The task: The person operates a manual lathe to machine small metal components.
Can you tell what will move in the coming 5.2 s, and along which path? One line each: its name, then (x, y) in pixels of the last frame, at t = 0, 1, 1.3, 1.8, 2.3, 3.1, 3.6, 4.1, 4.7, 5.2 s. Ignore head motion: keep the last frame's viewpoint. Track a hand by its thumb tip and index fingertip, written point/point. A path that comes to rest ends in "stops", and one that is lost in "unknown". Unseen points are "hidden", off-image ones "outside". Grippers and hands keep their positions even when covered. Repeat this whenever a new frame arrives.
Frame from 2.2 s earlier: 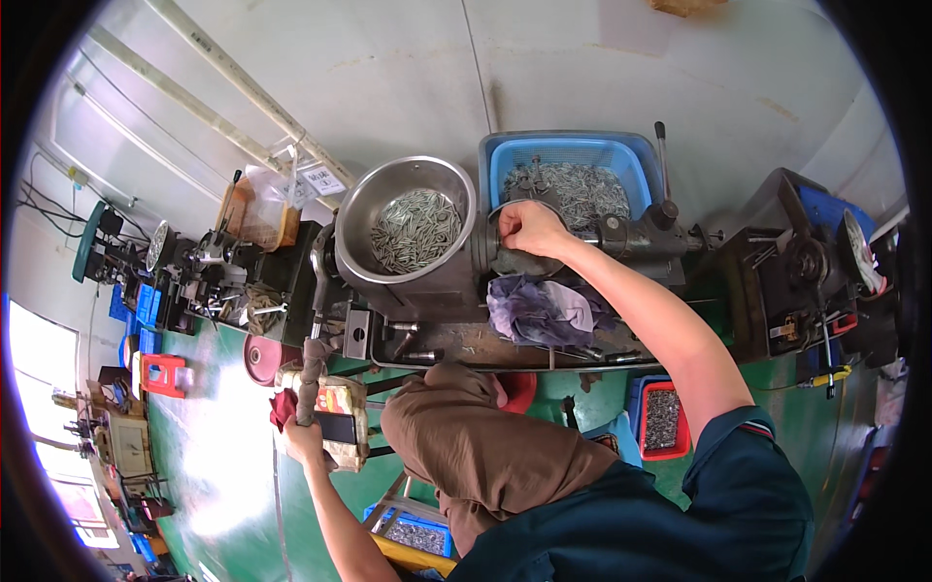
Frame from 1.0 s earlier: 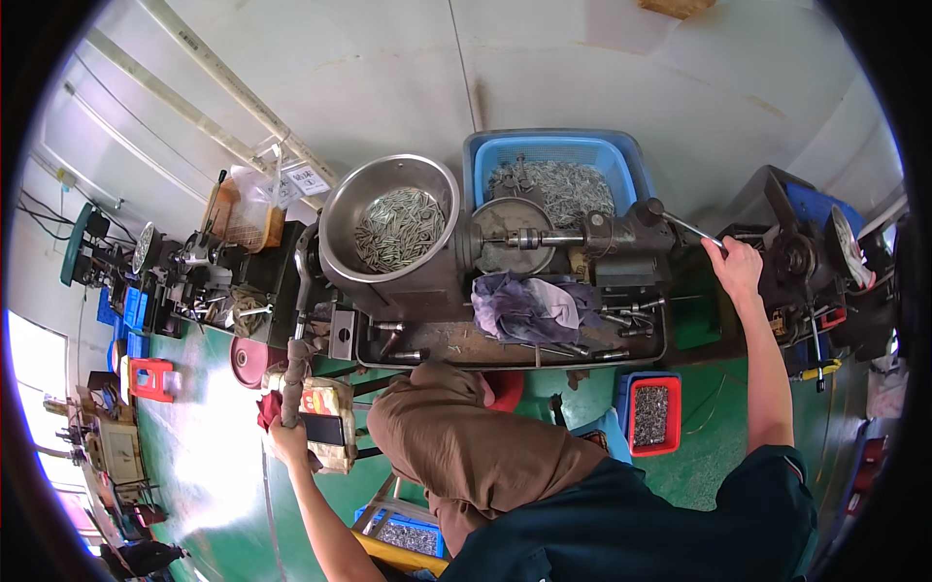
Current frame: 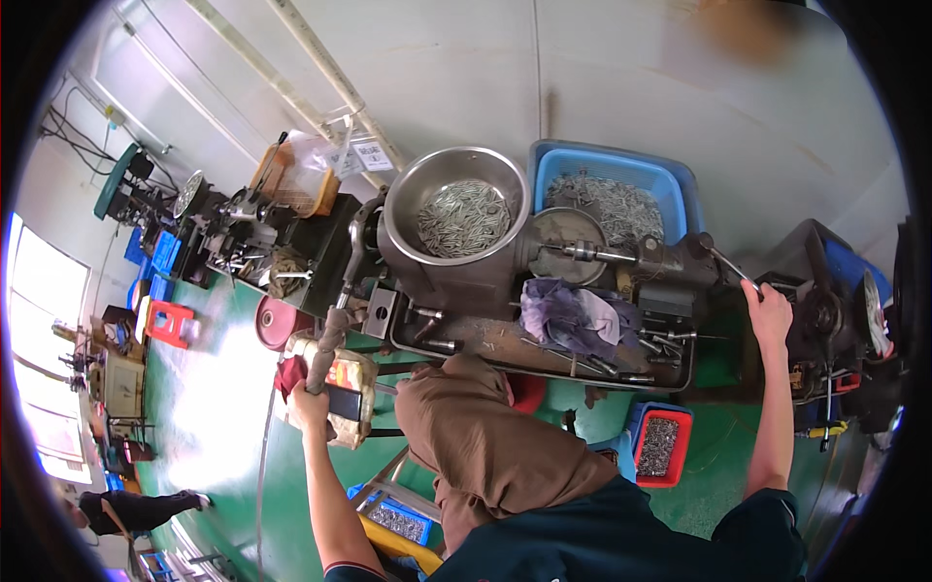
cloth-wrapped clamp lever: (331, 333) (346, 337) (361, 337) (360, 338) (361, 337) (359, 338) (357, 340) (336, 336) (329, 331) (327, 333)
steel feed lever with black grip: (735, 271) (704, 190) (704, 190) (704, 190) (704, 190) (704, 190) (704, 190) (704, 190) (714, 199) (737, 268)
left hand: (320, 386)/(311, 382) (337, 397)/(328, 399) (356, 402)/(347, 404) (353, 404)/(345, 408) (355, 402)/(347, 407) (356, 403)/(340, 402) (356, 406)/(337, 402) (323, 390)/(312, 387) (316, 385)/(307, 384) (316, 385)/(306, 384)
right hand: (746, 282)/(762, 301) (551, 248)/(552, 242) (553, 247)/(553, 241) (512, 175)/(512, 173) (490, 202)/(488, 200) (555, 247)/(555, 240) (551, 248)/(548, 238) (549, 247)/(545, 236) (698, 185)/(707, 189) (748, 279)/(765, 297)

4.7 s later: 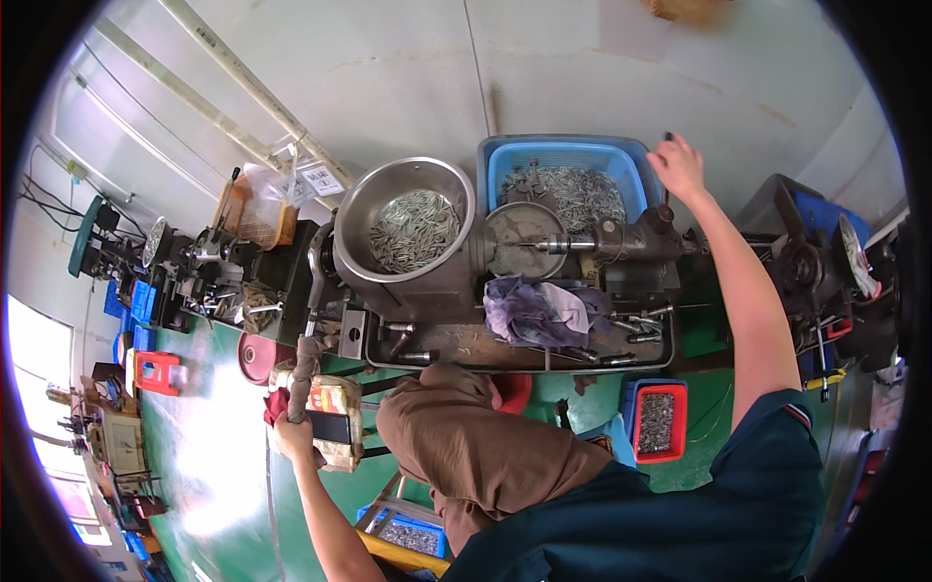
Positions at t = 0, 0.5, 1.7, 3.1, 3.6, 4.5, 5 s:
cloth-wrapped clamp lever: (306, 361) (304, 363) (306, 363) (331, 366) stops
steel feed lever with black grip: (667, 170) (701, 236) (700, 239) (658, 165) stops
small metal pin: hidden hidden hidden hidden hidden (503, 219) (498, 241)
left hand: (302, 416)/(294, 416) (302, 416)/(292, 416) (301, 416)/(291, 414) (338, 428)/(330, 432) stops
right hand: (650, 159)/(661, 161) (715, 244)/(736, 260) (713, 249)/(733, 267) (522, 235)/(526, 229) (432, 201)/(433, 202) (510, 223)/(509, 215) (507, 248)/(506, 238)

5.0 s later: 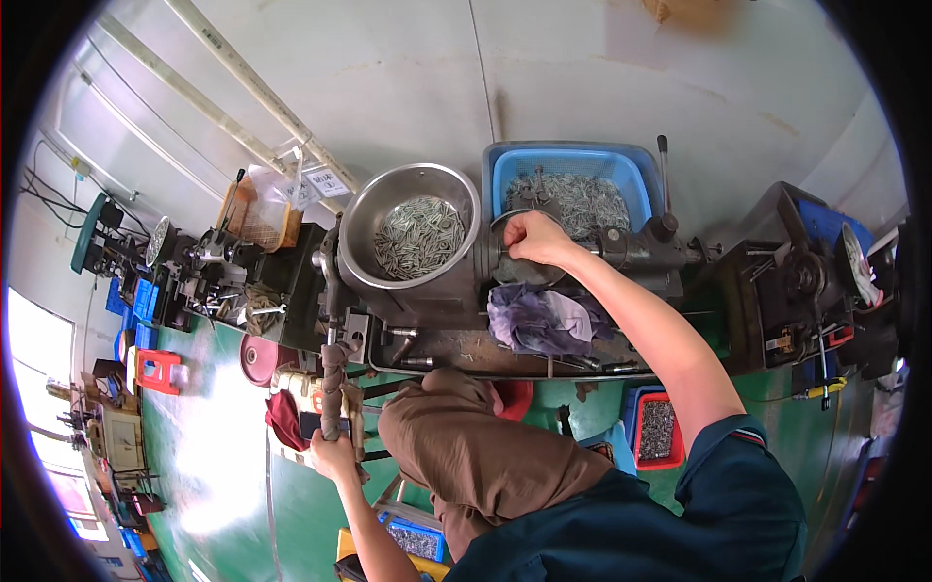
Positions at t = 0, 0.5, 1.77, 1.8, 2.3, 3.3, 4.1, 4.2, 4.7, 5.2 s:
cloth-wrapped clamp lever: (332, 368) (332, 368) (308, 367) (308, 366) (309, 367) (311, 364) (327, 368) (335, 366) stops
steel feed lever with black grip: (666, 173) (666, 173) (707, 245) (708, 246) (705, 247) (715, 226) (659, 171) stops
left hand: (339, 433)/(326, 433) (336, 431)/(325, 432) (306, 419)/(291, 417) (306, 419)/(291, 417) (306, 418)/(296, 417) (307, 417)/(299, 418) (329, 429)/(321, 432) (338, 430)/(328, 432) (341, 432)/(333, 436) (339, 428)/(333, 438)

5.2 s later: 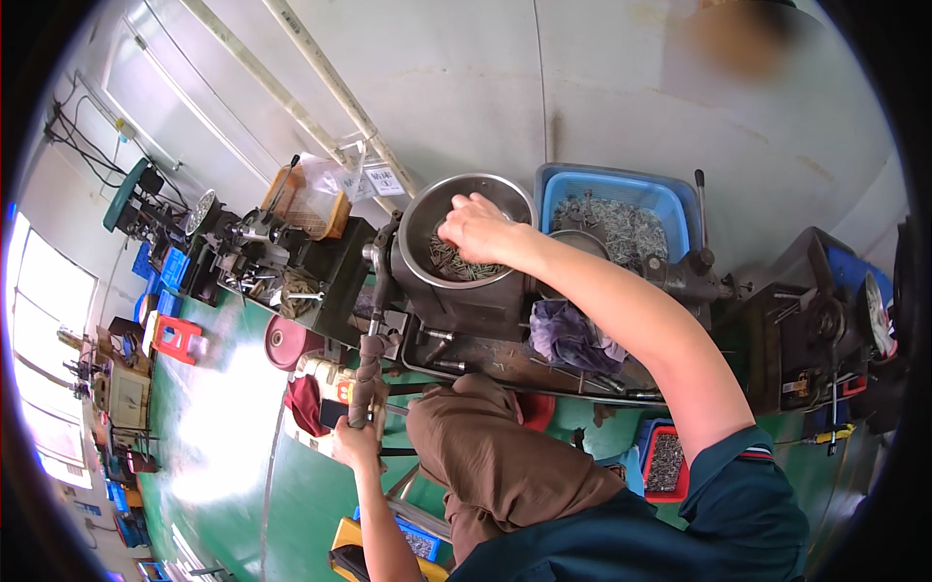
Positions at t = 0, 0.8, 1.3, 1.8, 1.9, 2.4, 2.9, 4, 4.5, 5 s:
cloth-wrapped clamp lever: (368, 358) (368, 358) (367, 358) (365, 358) (366, 359) (343, 351) (341, 353) (341, 353) (340, 355) (357, 356)
steel feed lever with black grip: (703, 207) (703, 207) (703, 207) (703, 207) (703, 207) (703, 207) (739, 251) (738, 285) (743, 274) (705, 209)
small metal pin: hidden (554, 247) (549, 265) stops
left hand: (363, 418)/(356, 426) (361, 419)/(351, 422) (363, 421)/(353, 424) (362, 423)/(350, 423) (361, 421)/(350, 421) (327, 403)/(319, 402) (329, 404)/(317, 401) (328, 404)/(318, 401) (329, 404)/(316, 400) (353, 416)/(343, 418)
right hand: (466, 246)/(460, 245) (562, 251)/(561, 244) (556, 273)/(556, 264) (559, 273)/(556, 264) (559, 272)/(556, 263) (568, 257)/(570, 252) (738, 237)/(747, 241) (749, 296)/(766, 315) (750, 281)/(766, 282) (561, 269)/(564, 263)

